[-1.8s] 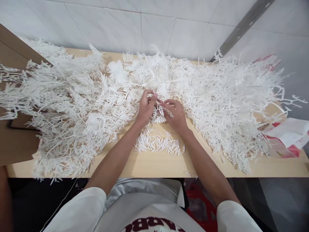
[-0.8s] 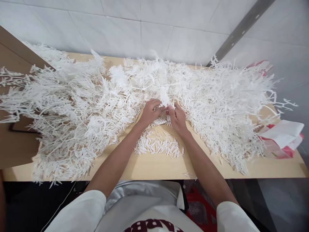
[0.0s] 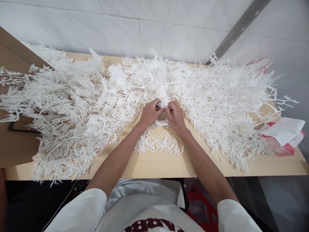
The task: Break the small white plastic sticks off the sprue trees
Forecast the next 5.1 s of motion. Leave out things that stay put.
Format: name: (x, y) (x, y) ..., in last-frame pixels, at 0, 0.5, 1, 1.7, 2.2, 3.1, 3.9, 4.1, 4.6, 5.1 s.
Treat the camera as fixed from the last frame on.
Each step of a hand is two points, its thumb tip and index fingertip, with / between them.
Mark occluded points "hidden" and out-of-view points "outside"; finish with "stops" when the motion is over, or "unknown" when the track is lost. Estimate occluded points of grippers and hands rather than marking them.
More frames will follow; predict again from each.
white plastic sprue tree with small sticks: (163, 103) (164, 104) (151, 100) (164, 105) (165, 105) (164, 104) (162, 103) (163, 102) (167, 105) (162, 102)
left hand: (161, 108)/(161, 106) (164, 109)/(161, 110) (157, 98)/(154, 103) (162, 110)/(158, 111) (160, 110)/(158, 111) (165, 108)/(157, 111) (163, 106)/(158, 110) (161, 107)/(157, 110) (165, 109)/(162, 110) (161, 103)/(156, 108)
right hand: (166, 107)/(168, 111) (169, 108)/(168, 111) (163, 114)/(164, 118) (167, 106)/(165, 104) (167, 107)/(172, 116) (170, 103)/(170, 112) (166, 103)/(165, 102) (167, 105)/(166, 107) (169, 110)/(172, 112) (167, 107)/(167, 110)

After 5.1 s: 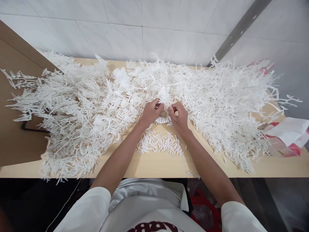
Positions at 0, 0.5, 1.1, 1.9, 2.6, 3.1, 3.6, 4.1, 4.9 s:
white plastic sprue tree with small sticks: (164, 103) (165, 105) (167, 104) (169, 105) (169, 112) (163, 104) (164, 105) (161, 105) (166, 104)
left hand: (163, 104)/(159, 109) (161, 110)/(162, 110) (163, 110)/(164, 110) (164, 111)/(163, 112) (164, 116)/(165, 114) (164, 106)/(158, 109) (164, 107)/(159, 110) (162, 107)/(162, 104) (167, 106)/(165, 106)
right hand: (169, 108)/(169, 111) (167, 107)/(166, 108) (170, 106)/(169, 107) (170, 110)/(172, 111) (168, 114)/(171, 115) (166, 108)/(165, 105) (166, 111)/(165, 113) (169, 107)/(171, 108) (169, 106)/(167, 103)

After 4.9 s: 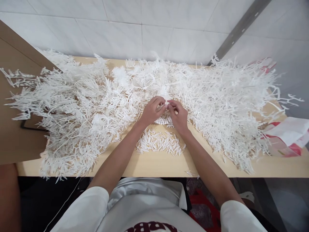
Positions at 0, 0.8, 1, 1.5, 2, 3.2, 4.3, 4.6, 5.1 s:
white plastic sprue tree with small sticks: (166, 103) (167, 106) (162, 104) (165, 105) (165, 104) (166, 105) (156, 101) (164, 104) (164, 105)
left hand: (166, 105)/(165, 106) (164, 106)/(165, 108) (162, 104)/(162, 109) (165, 106)/(166, 107) (162, 102)/(162, 105) (167, 105)/(164, 106) (156, 96)/(155, 101) (164, 101)/(162, 104) (165, 103)/(163, 105)
right hand: (169, 105)/(167, 102) (172, 108)/(170, 109) (176, 105)/(173, 105) (167, 106)/(167, 111) (167, 108)/(169, 114) (170, 104)/(169, 102) (161, 112)/(159, 110) (168, 104)/(166, 103) (164, 107)/(163, 110)

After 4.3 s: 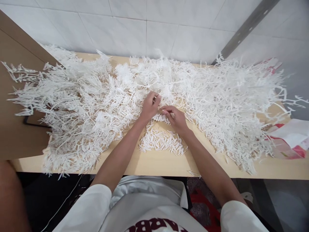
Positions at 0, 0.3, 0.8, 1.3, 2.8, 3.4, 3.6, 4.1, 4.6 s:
white plastic sprue tree with small sticks: (159, 100) (168, 103) (167, 103) (166, 104) (163, 103) (165, 104) (165, 105) (160, 101) (165, 101)
left hand: (160, 94)/(158, 99) (169, 100)/(166, 102) (169, 102)/(167, 104) (167, 102)/(165, 105) (165, 96)/(163, 102) (168, 100)/(164, 106) (167, 100)/(163, 106) (162, 95)/(160, 101) (164, 99)/(164, 87)
right hand: (165, 111)/(163, 109) (172, 103)/(170, 102) (168, 106)/(167, 109) (168, 110)/(167, 113) (166, 111)/(168, 117) (165, 109)/(165, 112) (165, 111)/(166, 114) (159, 118)/(160, 121) (171, 104)/(169, 103)

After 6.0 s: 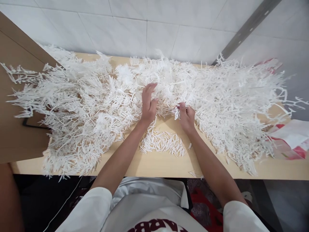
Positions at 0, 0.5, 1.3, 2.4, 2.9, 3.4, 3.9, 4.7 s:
fan-shaped white plastic sprue tree: (177, 113) (170, 106) (171, 109) (170, 110) (172, 112) (168, 114) (172, 113) (172, 111)
left hand: (157, 96)/(158, 85) (173, 104)/(170, 100) (173, 106)/(171, 106) (169, 102)/(167, 104) (173, 107)/(172, 107) (167, 103)/(165, 108) (173, 108)/(171, 110) (172, 105)/(171, 106)
right hand: (183, 103)/(183, 114) (168, 112)/(169, 109) (174, 106)/(174, 104) (178, 105)/(175, 103) (175, 105)/(173, 107) (177, 107)/(175, 111) (175, 107)/(174, 109) (171, 107)/(171, 101)

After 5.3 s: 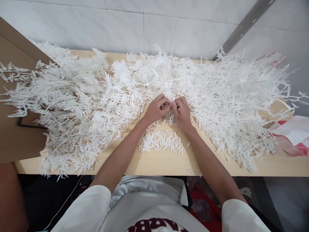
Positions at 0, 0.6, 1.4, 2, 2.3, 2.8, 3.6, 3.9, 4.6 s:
fan-shaped white plastic sprue tree: (170, 111) (169, 112) (166, 106) (166, 108) (162, 109) (166, 106) stops
left hand: (171, 106)/(169, 107) (168, 106)/(166, 109) (169, 99)/(167, 101) (170, 101)/(165, 106) (167, 97)/(161, 103) (169, 98)/(166, 102) (169, 98)/(163, 104) (169, 99)/(163, 106) (167, 95)/(162, 102)
right hand: (172, 102)/(172, 108) (174, 103)/(174, 109) (170, 103)/(168, 100) (169, 110)/(171, 113) (166, 114)/(167, 119) (168, 105)/(167, 102) (166, 108)/(167, 112) (167, 109)/(171, 115) (169, 106)/(167, 102)

